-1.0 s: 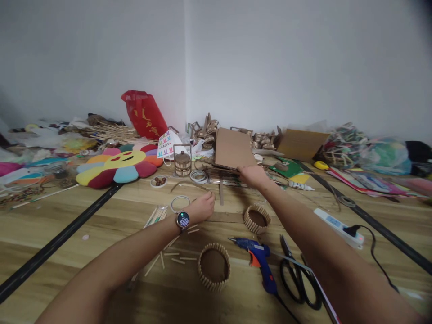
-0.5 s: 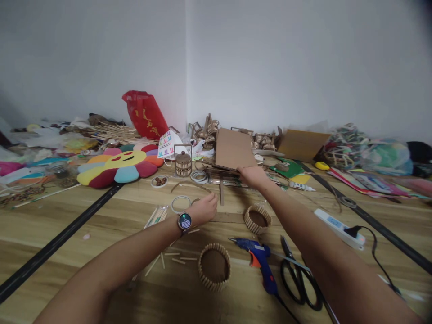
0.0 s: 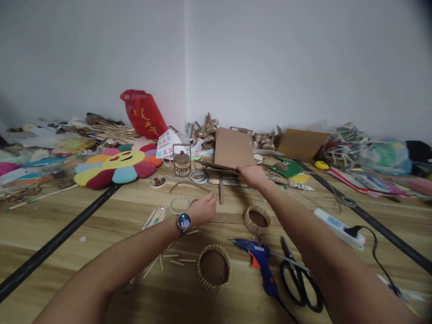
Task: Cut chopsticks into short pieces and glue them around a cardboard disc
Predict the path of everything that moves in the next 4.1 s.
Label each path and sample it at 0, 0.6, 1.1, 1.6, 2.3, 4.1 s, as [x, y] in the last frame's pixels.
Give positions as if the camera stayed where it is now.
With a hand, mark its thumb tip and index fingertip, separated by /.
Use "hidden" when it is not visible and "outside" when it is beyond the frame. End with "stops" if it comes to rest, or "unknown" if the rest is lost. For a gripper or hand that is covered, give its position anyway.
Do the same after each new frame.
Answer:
stack of brown cardboard sheets: [232, 151] [232, 148] [236, 148] [235, 147] [233, 164] [234, 170]
long thin cardboard strip: hidden hidden hidden [191, 145] [193, 193] [205, 196]
left hand: [212, 211]/[213, 208] [217, 194]/[216, 188] [214, 171]/[212, 166] [189, 141]/[190, 138] [204, 196]/[202, 193] [211, 206]/[218, 201]
right hand: [236, 175]/[240, 171] [250, 164]/[249, 162] [255, 162]/[253, 160] [254, 160]/[252, 158] [239, 198]/[242, 195] [255, 174]/[256, 172]

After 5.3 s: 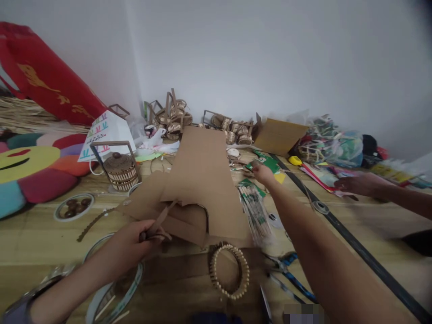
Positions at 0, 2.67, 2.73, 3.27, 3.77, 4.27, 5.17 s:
long thin cardboard strip: [161, 219] [145, 221] [147, 221] [149, 225] [151, 224] [162, 227] outside
curled cardboard strip: hidden [257, 145] [258, 142] [199, 189] [213, 192] stops
white tape roll: [116, 293] [127, 283] [130, 282] [120, 309] [120, 309] [120, 309] [77, 317]
left hand: [163, 238]/[165, 243] [146, 244]/[145, 245] [147, 248]/[146, 249] [146, 243]/[146, 241] [149, 244]/[149, 244] [145, 251]/[147, 238] outside

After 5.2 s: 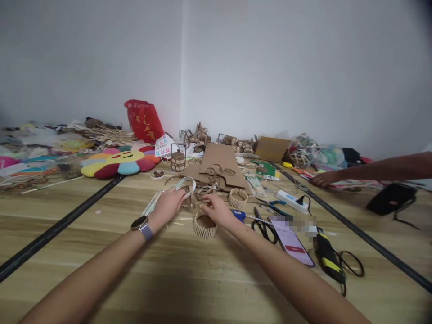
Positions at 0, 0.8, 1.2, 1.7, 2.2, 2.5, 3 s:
long thin cardboard strip: [200, 209] [191, 249] [194, 252] [197, 257] [197, 258] [197, 260] [201, 254]
white tape roll: [186, 187] [181, 174] [235, 210] [266, 194] [275, 197] stops
left hand: [185, 196]/[182, 200] [179, 184]/[179, 185] [217, 223]/[228, 218] [187, 252]/[195, 239] [181, 300]/[196, 264] [176, 269]/[188, 270] [193, 235]/[191, 247]

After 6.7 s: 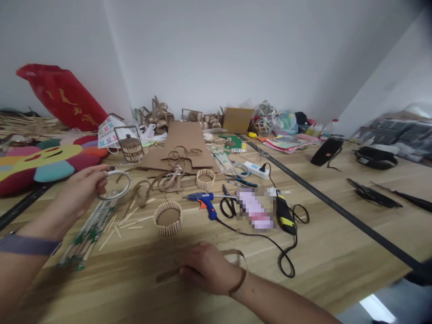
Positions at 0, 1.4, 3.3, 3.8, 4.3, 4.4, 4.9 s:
long thin cardboard strip: [233, 255] [229, 260] [195, 267] [194, 279] [192, 277] stops
thin white tape roll: [115, 184] [117, 216] stops
nearly empty white tape ring: hidden hidden [242, 207] [195, 227] [188, 245] [203, 244] [224, 245]
left hand: [113, 167]/[111, 173] [172, 273]/[172, 288] [177, 275]/[173, 294] [179, 270]/[179, 286] unknown
right hand: [181, 272]/[185, 274] [182, 263]/[181, 272] [272, 203]/[268, 211] [209, 242]/[211, 248] [193, 263]/[192, 265] [203, 263]/[200, 265] [224, 259]/[220, 262]

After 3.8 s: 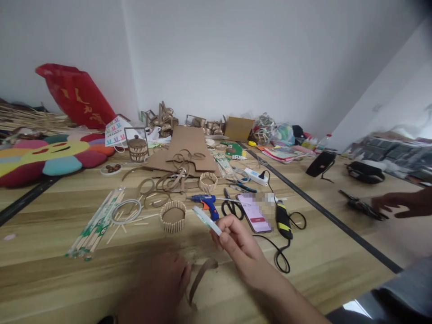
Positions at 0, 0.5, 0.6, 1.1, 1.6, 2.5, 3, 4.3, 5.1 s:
nearly empty white tape ring: [207, 221] [196, 240] [208, 241] [226, 245] [192, 245] [188, 258] [187, 256] [183, 258] [192, 235]
right hand: [222, 232]/[221, 240] [201, 256]/[200, 258] [208, 259]/[205, 261] [226, 258]/[223, 260] [187, 262]/[182, 265] [187, 252]/[192, 256] [190, 250]/[192, 254] [184, 255]/[190, 258] [191, 251]/[188, 253]

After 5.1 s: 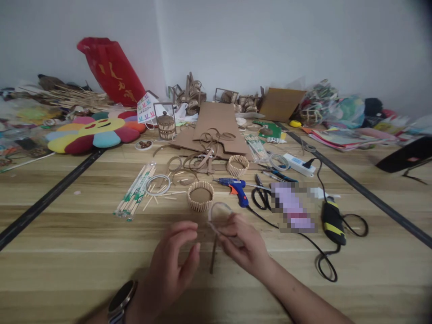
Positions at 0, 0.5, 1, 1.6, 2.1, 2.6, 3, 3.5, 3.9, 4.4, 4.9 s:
long thin cardboard strip: [215, 252] [215, 252] [215, 252] [215, 252] [240, 234] [234, 255] [234, 252] [239, 234] [228, 250] [236, 242] [271, 247]
nearly empty white tape ring: [221, 220] [241, 199] outside hidden hidden hidden hidden hidden hidden hidden hidden
left hand: [192, 244]/[199, 238] [214, 276]/[213, 287] [214, 276]/[216, 284] [217, 280]/[218, 284] [208, 270]/[214, 277] [195, 258]/[208, 266] [201, 261]/[214, 271] [202, 261]/[218, 250] [208, 267]/[213, 267] [209, 268]/[216, 266] [153, 194]/[157, 197]
right hand: [221, 236]/[217, 237] [247, 215]/[242, 215] outside outside [250, 295]/[234, 272] [252, 251]/[255, 261] [262, 239]/[260, 237] [213, 226]/[216, 232] [229, 222]/[238, 232] [211, 237]/[213, 240] [216, 233]/[217, 235]

